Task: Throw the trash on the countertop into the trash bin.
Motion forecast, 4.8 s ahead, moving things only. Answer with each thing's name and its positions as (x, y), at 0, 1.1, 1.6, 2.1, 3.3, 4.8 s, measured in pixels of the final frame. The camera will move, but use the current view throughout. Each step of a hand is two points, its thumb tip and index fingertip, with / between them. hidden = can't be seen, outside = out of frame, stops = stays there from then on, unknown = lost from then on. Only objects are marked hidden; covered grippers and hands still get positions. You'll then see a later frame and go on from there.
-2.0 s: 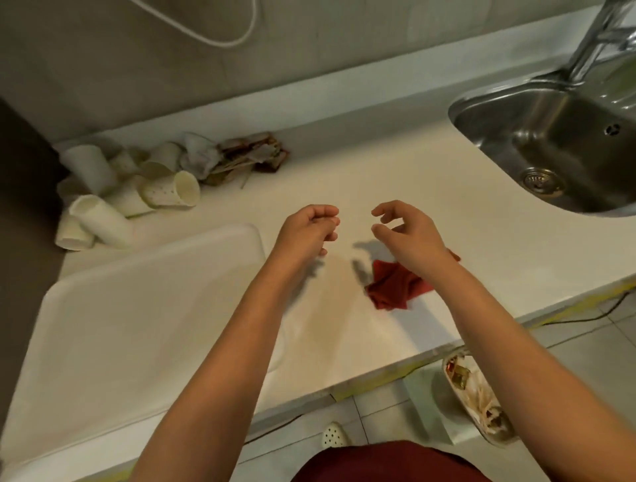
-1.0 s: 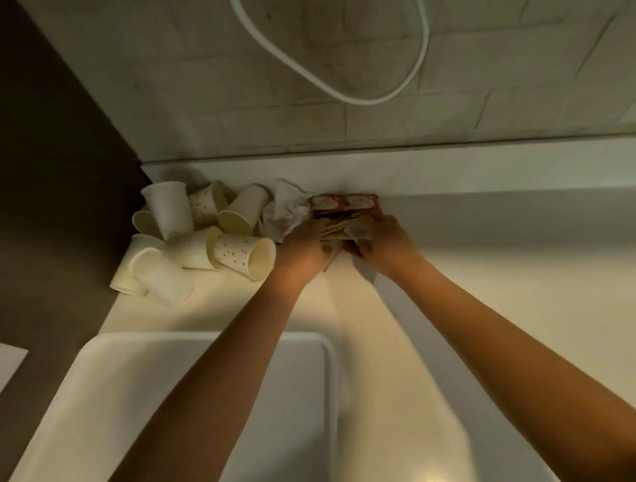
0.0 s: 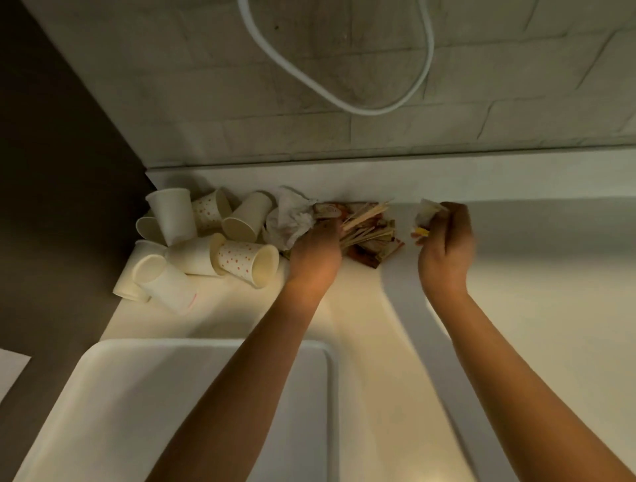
bunch of wooden stirrers: (359, 219) outside outside outside hidden hidden
tea bag with yellow tag: (427, 217) outside outside outside hidden hidden
left hand: (341, 249)/(336, 238) outside outside outside outside (341, 241)/(347, 230)
right hand: (443, 208)/(429, 209) outside outside outside outside (388, 254)/(390, 249)

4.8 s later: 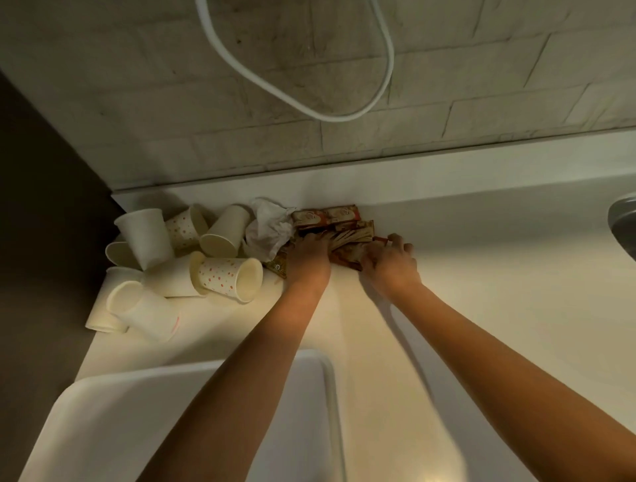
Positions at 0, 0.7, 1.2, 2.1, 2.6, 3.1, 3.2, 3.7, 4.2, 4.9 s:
bunch of wooden stirrers: (344, 238) (340, 227) (384, 280) outside outside outside outside hidden hidden hidden
red and cream creamer packet: (364, 253) (374, 257) (440, 313) outside outside outside outside hidden hidden hidden
left hand: (321, 247)/(325, 235) (324, 242)/(317, 243) (365, 307)/(383, 308) outside outside outside outside outside outside (314, 323)/(313, 304)
right hand: (367, 254)/(368, 249) (389, 254)/(392, 245) (451, 303)/(458, 289) outside outside outside outside outside outside (417, 339)/(409, 327)

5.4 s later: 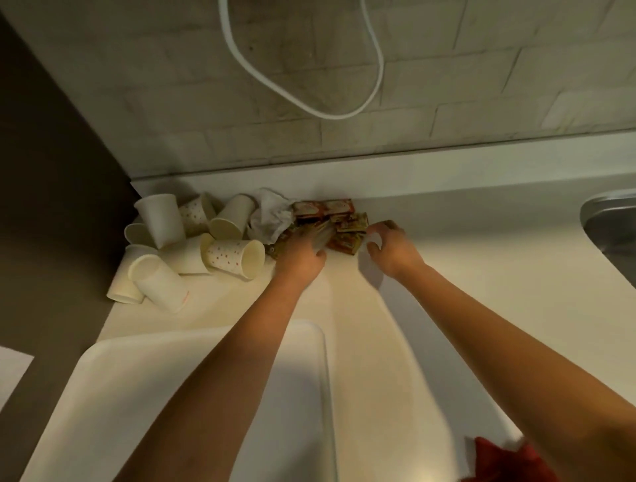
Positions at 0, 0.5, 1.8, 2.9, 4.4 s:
bunch of wooden stirrers: (322, 236) (323, 228) (328, 231) (326, 235) outside
red and cream creamer packet: hidden hidden (369, 226) (401, 250) (634, 441)
left hand: (320, 251)/(319, 229) (320, 238)/(309, 224) (313, 242)/(305, 230) (317, 249)/(320, 240) (536, 477)/outside
right hand: (371, 242)/(368, 228) (346, 231)/(349, 218) (387, 222)/(380, 229) (421, 243)/(411, 251) outside

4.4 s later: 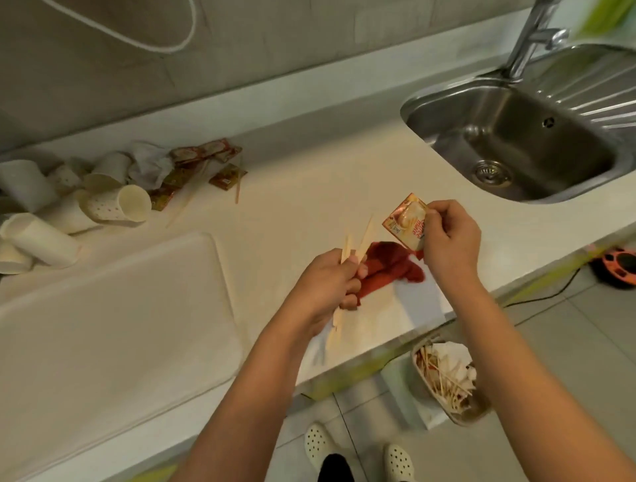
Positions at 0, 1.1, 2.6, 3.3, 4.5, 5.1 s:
bunch of wooden stirrers: (349, 268) (497, 397) hidden hidden hidden hidden
few wooden stirrers: (189, 194) (189, 194) (189, 194) (197, 182) (223, 165) (334, 212)
single wooden stirrer: (238, 183) (238, 183) (238, 183) (244, 182) (275, 167) (375, 194)
left hand: (353, 257)/(364, 264) (504, 382)/(489, 385) (197, 217)/(199, 207) (198, 199)/(193, 201) (230, 202)/(246, 195) (332, 248)/(352, 242)
right hand: (434, 211)/(423, 210) (542, 390)/(542, 382) (276, 214)/(271, 215) (246, 191)/(258, 186) (308, 192)/(295, 197) (403, 226)/(389, 225)

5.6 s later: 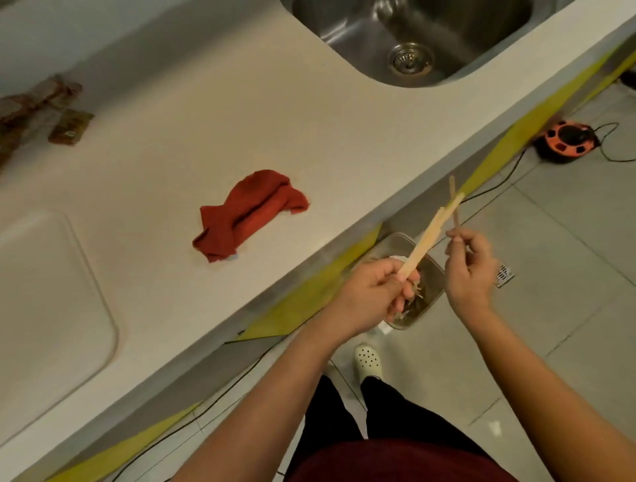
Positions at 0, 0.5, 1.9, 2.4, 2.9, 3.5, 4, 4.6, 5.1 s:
few wooden stirrers: (426, 241) (384, 308) hidden hidden hidden hidden hidden hidden hidden
single wooden stirrer: (455, 207) (438, 312) hidden hidden hidden hidden hidden hidden hidden
gold foil packet: (71, 127) (71, 127) (71, 127) (71, 127) (75, 130) (85, 126) (85, 123) (89, 106) (94, 110)
pair of wooden stirrers: (41, 121) (41, 121) (41, 121) (41, 121) (41, 121) (49, 119) (57, 120) (67, 120) (78, 128)
left hand: (397, 275)/(416, 280) (370, 329)/(380, 335) (156, 166)/(158, 153) (18, 171)/(21, 159) (38, 148)/(31, 128) (38, 127)/(42, 113) (34, 116)/(42, 115) (50, 126)/(62, 128) (73, 136)/(68, 133)
right hand: (459, 236)/(446, 231) (444, 328)/(437, 334) (216, 153)/(202, 147) (100, 163)/(95, 161) (83, 141)/(97, 120) (84, 128)/(100, 112) (86, 129)/(96, 109) (98, 107)/(99, 92) (103, 110)/(101, 93)

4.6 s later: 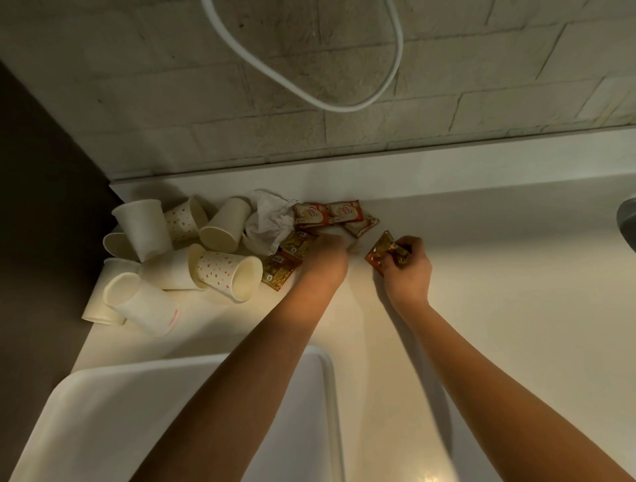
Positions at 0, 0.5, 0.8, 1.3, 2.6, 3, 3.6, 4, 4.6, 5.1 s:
gold foil packet: (386, 253) (391, 261) (392, 262) (394, 260) (594, 449) outside outside outside stops
pair of wooden stirrers: (349, 246) (353, 257) (357, 257) (352, 250) (575, 478) outside outside hidden hidden hidden
left hand: (334, 246)/(335, 245) (347, 263)/(338, 252) (335, 267)/(333, 260) (333, 261)/(332, 251) outside outside outside outside outside outside
right hand: (391, 256)/(397, 242) (397, 264)/(403, 248) (397, 265)/(404, 250) (403, 262)/(411, 248) outside outside outside outside outside outside

